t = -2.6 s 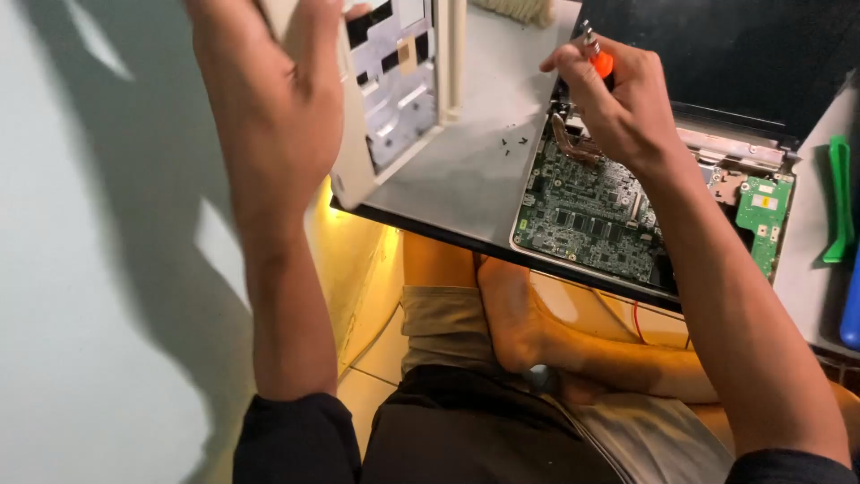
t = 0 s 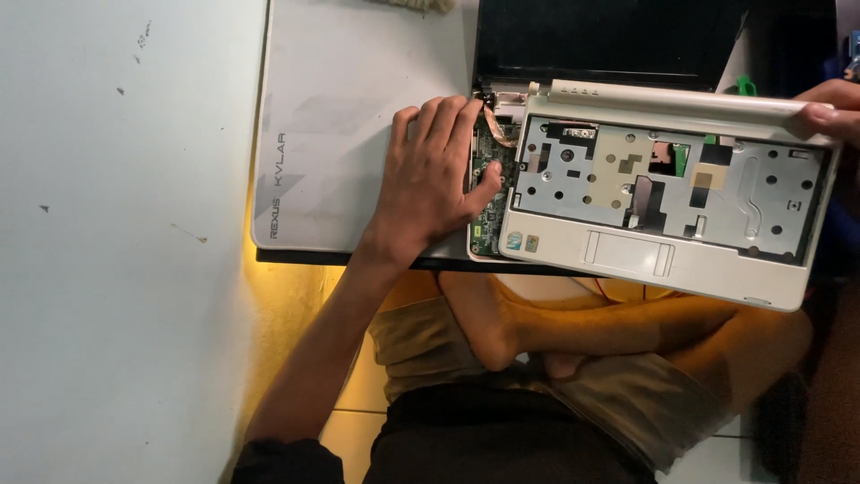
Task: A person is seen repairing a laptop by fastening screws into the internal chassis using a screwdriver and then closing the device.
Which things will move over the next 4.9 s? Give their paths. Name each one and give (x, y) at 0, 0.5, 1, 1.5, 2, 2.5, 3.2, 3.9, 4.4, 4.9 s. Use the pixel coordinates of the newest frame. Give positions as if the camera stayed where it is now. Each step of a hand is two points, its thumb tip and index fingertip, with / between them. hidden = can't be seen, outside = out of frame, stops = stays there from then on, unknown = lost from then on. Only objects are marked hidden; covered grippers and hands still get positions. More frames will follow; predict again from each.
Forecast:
white laptop palmrest cover: (665, 191) (653, 173) (629, 180) (662, 298) (624, 273) (647, 217) (638, 202) (646, 199) (649, 197) (635, 202)
orange and black screwdriver: hidden outside (822, 91) outside (848, 221) (795, 152) (592, 91) (571, 112) (702, 275) (682, 309)
left hand: (496, 164)/(477, 103) (471, 153)/(480, 104) (497, 133)/(472, 99) (498, 147)/(505, 107) (513, 157)/(509, 99) (506, 165)/(492, 104) (480, 150)/(488, 131) (493, 145)/(500, 124) (492, 148)/(507, 114) (504, 133)/(506, 118)
right hand: (813, 102)/(778, 116) (806, 76)/(770, 80) (759, 90)/(728, 102) (832, 237)/(798, 232) (795, 201)/(752, 211) (756, 135)/(760, 143) (551, 106)/(568, 79) (541, 146)/(536, 98) (639, 309)/(653, 197) (666, 298)/(629, 275)

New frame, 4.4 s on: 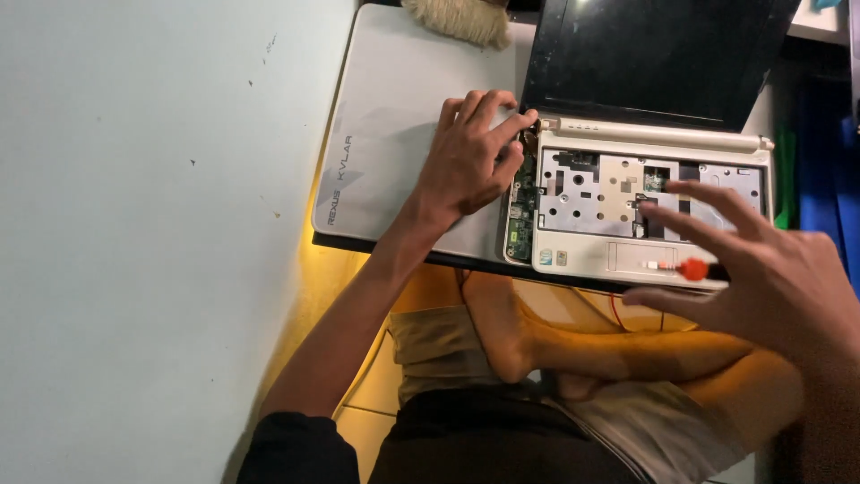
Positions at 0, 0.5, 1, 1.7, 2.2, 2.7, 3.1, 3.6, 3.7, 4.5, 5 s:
white laptop palmrest cover: (652, 199) (639, 204) (650, 199) (637, 216) (652, 227) (632, 212) (634, 208) (622, 212) (621, 215) (630, 206) (616, 205)
orange and black screwdriver: (697, 270) (679, 304) (709, 295) (715, 306) (828, 241) (778, 222) (769, 221) (731, 231) (715, 236) (710, 222) (705, 211)
left hand: (516, 143)/(532, 116) (529, 129)/(530, 120) (520, 127)/(531, 93) (558, 182)/(558, 106) (561, 190)/(555, 135) (540, 155)/(546, 124) (532, 160)/(546, 116) (536, 161)/(550, 119) (537, 163)/(551, 121) (569, 184)/(531, 110) (582, 198)/(577, 130)
right hand: (640, 302)/(656, 199) (665, 294)/(631, 270) (663, 287)/(660, 276) (674, 275)/(693, 238) (775, 224)/(799, 210) (750, 214)/(765, 201) (757, 216)/(771, 198) (693, 219)/(739, 184) (688, 222)/(736, 194) (677, 205)/(739, 171) (673, 202)/(719, 162)

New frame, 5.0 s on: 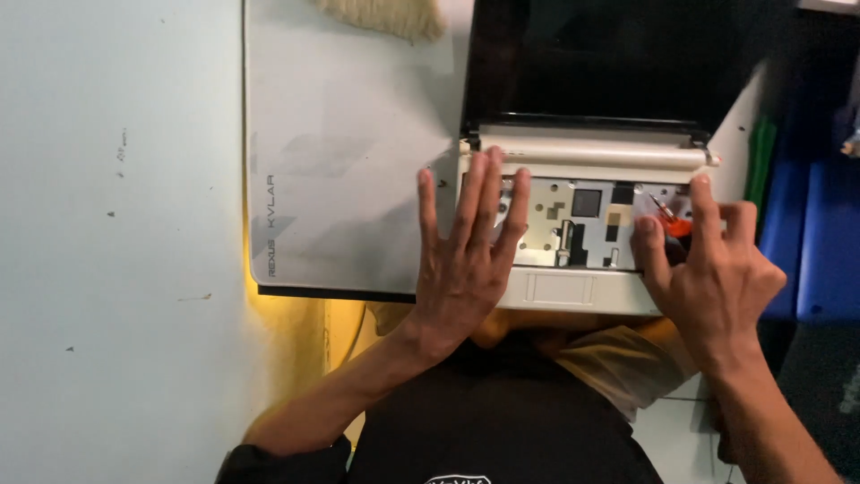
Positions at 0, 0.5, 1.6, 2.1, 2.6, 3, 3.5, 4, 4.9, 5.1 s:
white laptop palmrest cover: (580, 223) (607, 230) (592, 240) (591, 244) (600, 237) stops
orange and black screwdriver: (679, 227) (705, 239) (684, 252) (701, 247) (657, 194) (615, 191) (623, 195) (640, 194) (626, 209) (581, 210)
left hand: (536, 231)/(525, 173) (599, 314)/(651, 283) (559, 288)/(550, 222) (514, 271)/(528, 225) (452, 210)/(455, 169) (434, 189)/(430, 186) (404, 206)/(406, 185) (418, 209)/(413, 203) (408, 203)/(417, 194) (414, 200)/(420, 183)
right hand: (646, 213)/(705, 170) (685, 233)/(709, 228) (667, 239)/(698, 250) (685, 238)/(718, 250) (629, 187)/(654, 188) (587, 180)/(607, 181) (595, 189)/(614, 187) (611, 190)/(629, 193) (612, 224)/(622, 190) (587, 232)/(577, 202)

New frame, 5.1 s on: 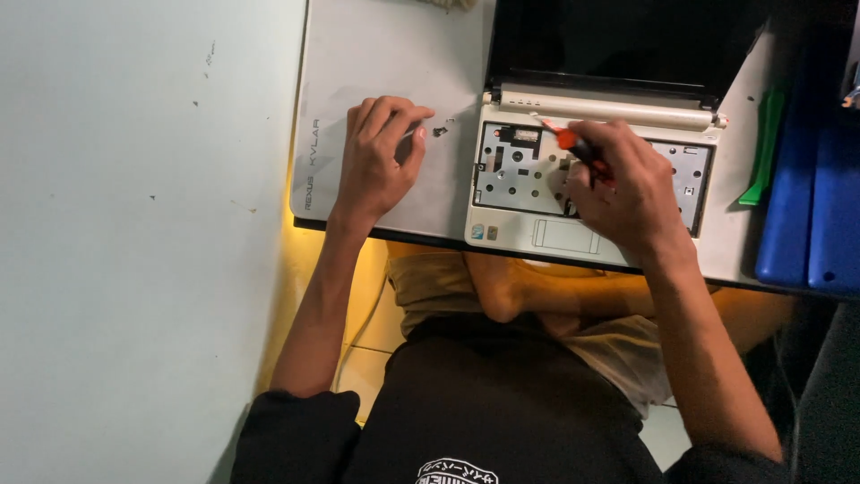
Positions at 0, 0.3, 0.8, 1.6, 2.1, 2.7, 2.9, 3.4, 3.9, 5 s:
orange and black screwdriver: (572, 142) (532, 144) (556, 143) (507, 135) (489, 135) (493, 138) (493, 138) (539, 137) (647, 136) (664, 149)
tiny black screw: hidden hidden hidden hidden hidden hidden (441, 133) (472, 127) hidden (592, 131)
left hand: (424, 133)/(430, 115) (448, 148)/(440, 104) (446, 152)/(436, 113) (432, 138)/(431, 113) (418, 142)/(429, 109) (419, 143)/(429, 111) (419, 143)/(428, 113) (420, 141)/(430, 113) (588, 104)/(594, 101) (581, 133)/(577, 122)
right hand: (578, 167)/(569, 132) (540, 160)/(526, 137) (563, 149)/(555, 134) (513, 142)/(508, 127) (496, 143)/(489, 128) (501, 146)/(493, 130) (500, 145)/(492, 130) (547, 141)/(544, 126) (650, 142)/(651, 123) (675, 152)/(677, 133)

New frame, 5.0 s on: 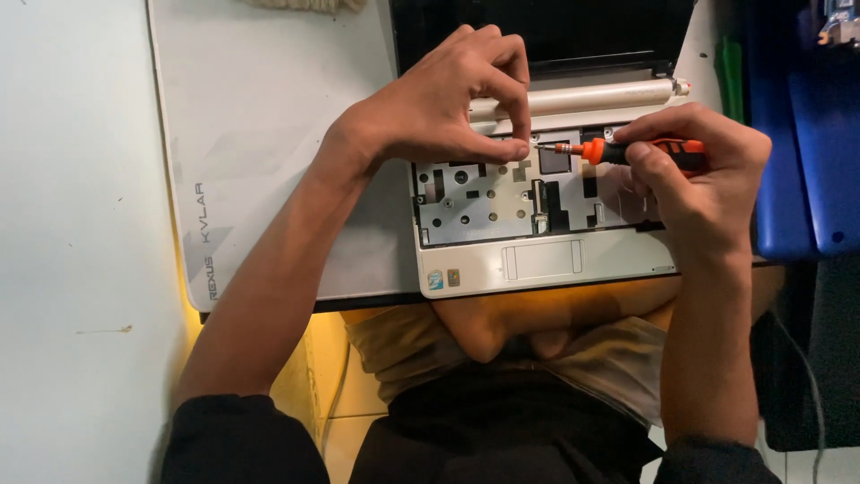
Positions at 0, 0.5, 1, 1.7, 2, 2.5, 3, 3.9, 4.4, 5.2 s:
orange and black screwdriver: (618, 152) (623, 142) (622, 140) (617, 139) (633, 135) (625, 134) (691, 116) (617, 107) (587, 106) (632, 104)
tiny black screw: (533, 145) (535, 130) (539, 126) (546, 114) (547, 104) (549, 103) (593, 72) (539, 131) (537, 135) (551, 129)
left hand: (521, 155)/(513, 142) (542, 127)/(534, 100) (536, 136)/(550, 107) (538, 129)/(550, 101) (541, 121)/(550, 84) (543, 119)/(553, 90) (540, 135)/(565, 88) (524, 174)/(525, 118) (529, 180)/(535, 98) (502, 117)/(533, 112)
right hand: (631, 154)/(629, 132) (638, 136)/(639, 122) (633, 144)/(635, 126) (621, 152)/(629, 126) (637, 148)/(646, 128) (623, 151)/(637, 135) (697, 117)/(735, 92) (631, 106)/(621, 61) (598, 110)/(573, 66) (635, 107)/(636, 70)

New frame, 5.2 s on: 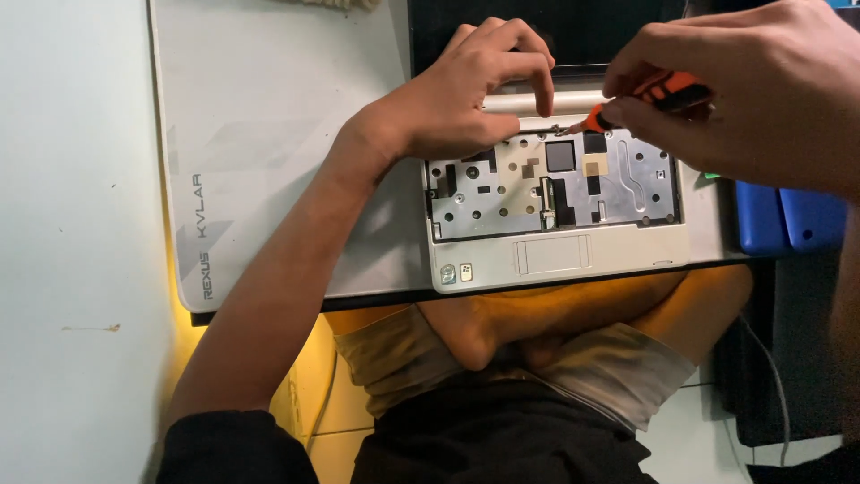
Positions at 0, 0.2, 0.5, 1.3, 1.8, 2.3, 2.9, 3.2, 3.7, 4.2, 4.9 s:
orange and black screwdriver: (626, 106) (644, 124) (643, 129) (657, 133) (636, 136) (628, 138) (638, 129) (639, 132) (642, 128) (650, 124) (637, 117)
tiny black screw: (552, 130) hidden hidden hidden hidden hidden hidden hidden (553, 138) (557, 128) (552, 113)
left hand: (504, 121)/(534, 115) (516, 123)/(532, 125) (539, 177)/(544, 145) (504, 130)/(513, 131) (506, 146)/(513, 141) (524, 141)/(519, 138) (543, 155)/(525, 149) (550, 157)/(527, 147) (549, 149)/(541, 143) (552, 139)/(551, 130) (553, 129)/(546, 125)
right hand: (629, 109)/(628, 75) (649, 121)/(655, 89) (646, 135)/(663, 96) (668, 137)/(683, 104) (643, 142)/(655, 111) (632, 145)/(643, 114) (644, 139)/(663, 103) (645, 141)/(662, 107) (649, 138)/(666, 103) (654, 133)/(676, 101) (635, 134)/(662, 105)

